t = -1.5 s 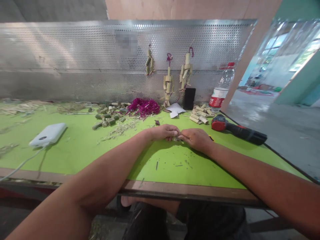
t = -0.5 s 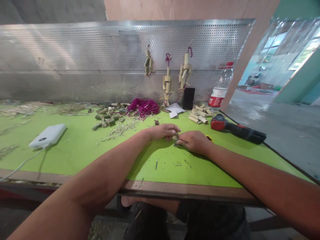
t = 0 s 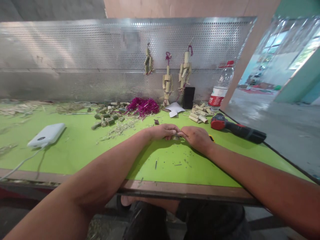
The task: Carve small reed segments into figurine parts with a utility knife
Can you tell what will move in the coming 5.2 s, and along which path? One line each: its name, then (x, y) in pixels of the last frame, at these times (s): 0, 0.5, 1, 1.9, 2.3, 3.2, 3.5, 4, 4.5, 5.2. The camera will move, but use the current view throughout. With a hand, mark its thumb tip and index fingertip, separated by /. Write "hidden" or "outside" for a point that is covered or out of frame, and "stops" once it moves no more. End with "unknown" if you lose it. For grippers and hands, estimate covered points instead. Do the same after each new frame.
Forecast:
right hand: (179, 133)/(184, 135) (179, 137)/(184, 140) (179, 135)/(184, 137) (180, 132)/(186, 135) (178, 139)/(184, 141) (180, 135)/(185, 139) (180, 132)/(186, 136) (181, 132)/(186, 136) (178, 139)/(184, 140) (178, 140)/(184, 143)

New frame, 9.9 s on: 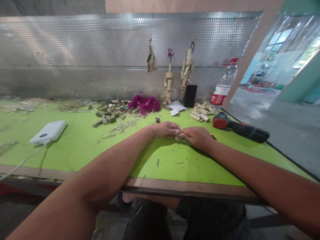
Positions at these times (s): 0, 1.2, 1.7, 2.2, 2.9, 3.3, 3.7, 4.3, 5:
right hand: (180, 136)/(186, 139) (183, 130)/(188, 135) (179, 138)/(185, 141) (182, 130)/(188, 135) (182, 131)/(189, 135) (179, 137)/(186, 139) (182, 130)/(188, 135) stops

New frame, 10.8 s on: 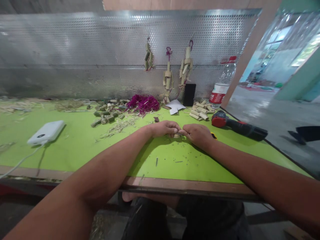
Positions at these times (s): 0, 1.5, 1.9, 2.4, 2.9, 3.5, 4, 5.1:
left hand: (180, 132)/(180, 133) (178, 132)/(181, 132) (178, 131)/(180, 131) (176, 134)/(182, 132) (176, 135)/(183, 131) (177, 134)/(182, 132) (178, 133)/(182, 133) (173, 136)/(176, 135)
right hand: (180, 131)/(186, 135) (182, 129)/(188, 133) (179, 134)/(185, 136) (184, 126)/(190, 132) (181, 130)/(186, 134) (182, 129)/(187, 133) (182, 128)/(188, 133) (185, 125)/(186, 128)

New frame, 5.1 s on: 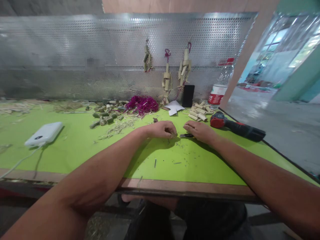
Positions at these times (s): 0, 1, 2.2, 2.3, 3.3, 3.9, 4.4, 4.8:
black and yellow utility knife: (190, 136) (190, 130) (186, 132) (186, 133) (186, 133) (185, 133) (186, 135) (184, 132)
small reed segment: (173, 135) (178, 130) (174, 131) (173, 132) (173, 132) (172, 131) (174, 133) (171, 131)
left hand: (172, 137)/(175, 136) (183, 128)/(181, 128) (172, 123)/(173, 123) (174, 129)/(177, 129) (174, 130)/(174, 130) stops
right hand: (184, 126)/(185, 129) (182, 133)/(184, 129) (185, 133)/(187, 135) (185, 134)/(185, 134) (185, 135)/(179, 134) (186, 134)/(178, 131) (186, 136)/(179, 135) (187, 134)/(179, 131)

